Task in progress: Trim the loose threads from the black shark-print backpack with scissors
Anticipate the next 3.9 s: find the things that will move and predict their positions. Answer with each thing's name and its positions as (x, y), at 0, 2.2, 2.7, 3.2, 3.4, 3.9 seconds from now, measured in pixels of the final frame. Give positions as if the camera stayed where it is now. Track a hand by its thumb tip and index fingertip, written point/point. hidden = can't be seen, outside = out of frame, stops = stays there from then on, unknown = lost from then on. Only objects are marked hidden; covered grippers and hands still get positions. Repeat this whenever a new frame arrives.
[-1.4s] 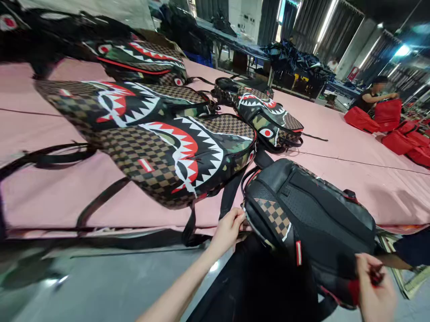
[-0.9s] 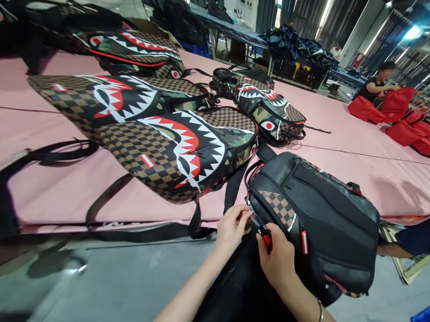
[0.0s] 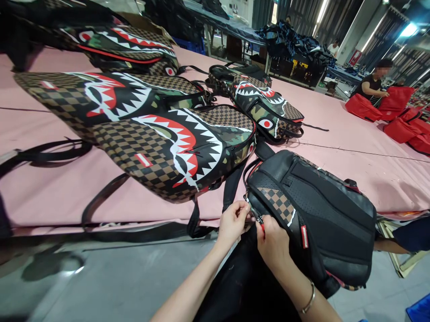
black shark-print backpack: (312, 220) (313, 212) (304, 206) (306, 205) (306, 205) (309, 207)
red-handled thread scissors: (260, 223) hidden (374, 273) (373, 267) (346, 264) (321, 255)
left hand: (251, 206)/(250, 209) (253, 203)/(250, 199) (301, 241)/(297, 239) unknown

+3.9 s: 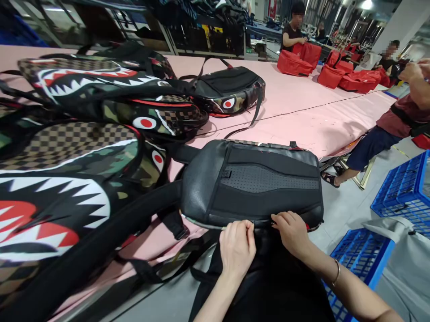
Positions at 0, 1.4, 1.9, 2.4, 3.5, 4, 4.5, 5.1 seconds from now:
black shark-print backpack: (253, 188) (258, 193) (250, 193) (226, 195) (226, 217) (218, 230) (202, 275) (180, 270)
red-handled thread scissors: (277, 222) (325, 209) (321, 223) (314, 250) (174, 168) (171, 170) (244, 202) (306, 230)
left hand: (250, 227)/(250, 231) (207, 192)/(209, 191) (205, 142)/(204, 150) (174, 169)/(174, 183) unknown
right hand: (274, 223)/(271, 218) (321, 192)/(319, 187) unknown

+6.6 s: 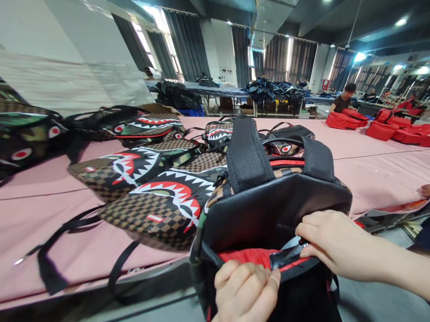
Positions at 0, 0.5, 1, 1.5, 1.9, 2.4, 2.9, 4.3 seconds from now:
black shark-print backpack: (272, 246) (273, 248) (268, 247) (268, 242) (267, 244) (261, 235) (266, 238) (262, 238)
red-handled thread scissors: (298, 242) (298, 240) (296, 219) (298, 227) (288, 231) (313, 233) (312, 246) (344, 209)
left hand: (274, 269)/(276, 286) (274, 267)/(275, 282) (261, 256)/(271, 244) (257, 234)/(257, 249) (258, 235)/(259, 249) (249, 253)/(257, 258) (279, 217)/(285, 223) (270, 215)/(273, 222)
right hand: (301, 250)/(309, 252) (292, 240)/(297, 248) (291, 219)/(288, 229) (290, 232)/(293, 235) (282, 236)/(291, 239) (312, 237)/(302, 228) (318, 231)/(315, 240) (303, 212)/(299, 219)

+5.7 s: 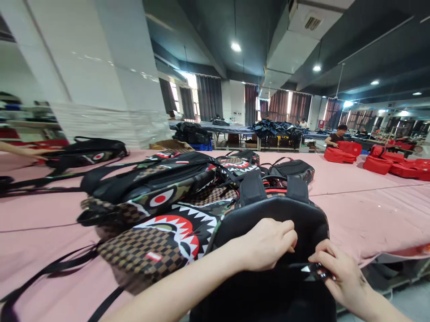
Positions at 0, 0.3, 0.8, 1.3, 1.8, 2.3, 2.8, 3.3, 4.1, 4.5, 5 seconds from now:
black shark-print backpack: (265, 264) (266, 254) (266, 257) (257, 262) (266, 258) (280, 258) (274, 263) (277, 262) (286, 243) (289, 240) (282, 233)
red-handled thread scissors: (318, 272) (320, 270) (322, 279) (318, 277) (330, 279) (294, 212) (293, 212) (283, 196) (338, 200) (336, 203) (334, 202)
left hand: (292, 249)/(290, 252) (248, 205)/(252, 208) (247, 196)/(249, 201) (251, 211)/(241, 212) (263, 200)/(250, 214) (271, 207)/(260, 222) (269, 206)/(258, 221) (243, 188)/(242, 203) (252, 189)/(247, 206) (247, 189)/(244, 199) (264, 174)/(263, 173)
right hand: (327, 269)/(311, 265) (327, 270)/(311, 266) (330, 277)/(313, 272) (327, 278)/(309, 271) (336, 284)/(322, 274) (308, 216)/(303, 220) (299, 219)/(296, 219) (287, 203)/(285, 198) (314, 182)/(317, 184) (321, 188)/(326, 196) (324, 186)/(328, 192)

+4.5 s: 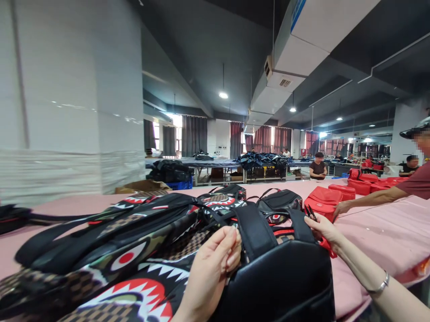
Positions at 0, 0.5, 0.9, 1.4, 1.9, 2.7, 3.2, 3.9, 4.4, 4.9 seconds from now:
black shark-print backpack: (279, 276) (273, 272) (272, 266) (273, 266) (280, 262) (287, 264) (282, 261) (274, 263) (275, 259) (274, 265)
red-handled thread scissors: (318, 231) (317, 229) (312, 230) (312, 231) (329, 192) (333, 200) (323, 208) (308, 220) (307, 220) (305, 225)
left hand: (238, 229)/(235, 239) (252, 212)/(251, 211) (250, 210)/(247, 200) (249, 209)/(245, 198) (271, 219)/(272, 208) (275, 224)/(275, 216) (274, 224)/(275, 216) (257, 222)/(253, 212) (255, 220)/(249, 215) (252, 220)/(246, 214)
right hand: (304, 218)/(310, 225) (306, 216)/(312, 221) (302, 215)/(305, 220) (301, 216)/(306, 224) (327, 172)/(321, 166) (326, 191)/(323, 196) unknown

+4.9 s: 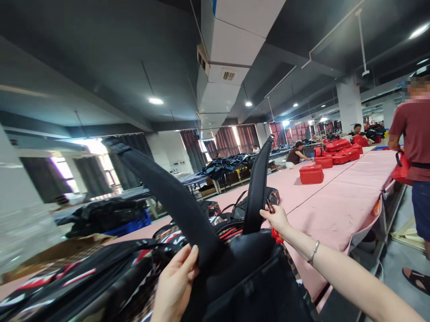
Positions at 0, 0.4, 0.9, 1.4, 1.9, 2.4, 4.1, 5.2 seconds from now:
black shark-print backpack: (245, 282) (247, 290) (247, 302) (250, 314) (257, 318) outside (233, 321) outside
red-handled thread scissors: (273, 222) (274, 224) (274, 224) (276, 228) (275, 246) (273, 297) hidden (292, 256)
left hand: (203, 248)/(200, 241) (204, 249)/(202, 243) (205, 249)/(200, 254) (203, 255)/(200, 253) (216, 274)/(221, 264) (207, 286)/(217, 274) (270, 280)/(264, 293) (270, 279)/(262, 309)
right hand: (260, 211)/(265, 213) (260, 212)/(265, 215) (259, 212)/(266, 215) (261, 219)/(268, 218) (268, 246)/(262, 244) (256, 284)/(257, 286) outside (279, 256)/(285, 267)

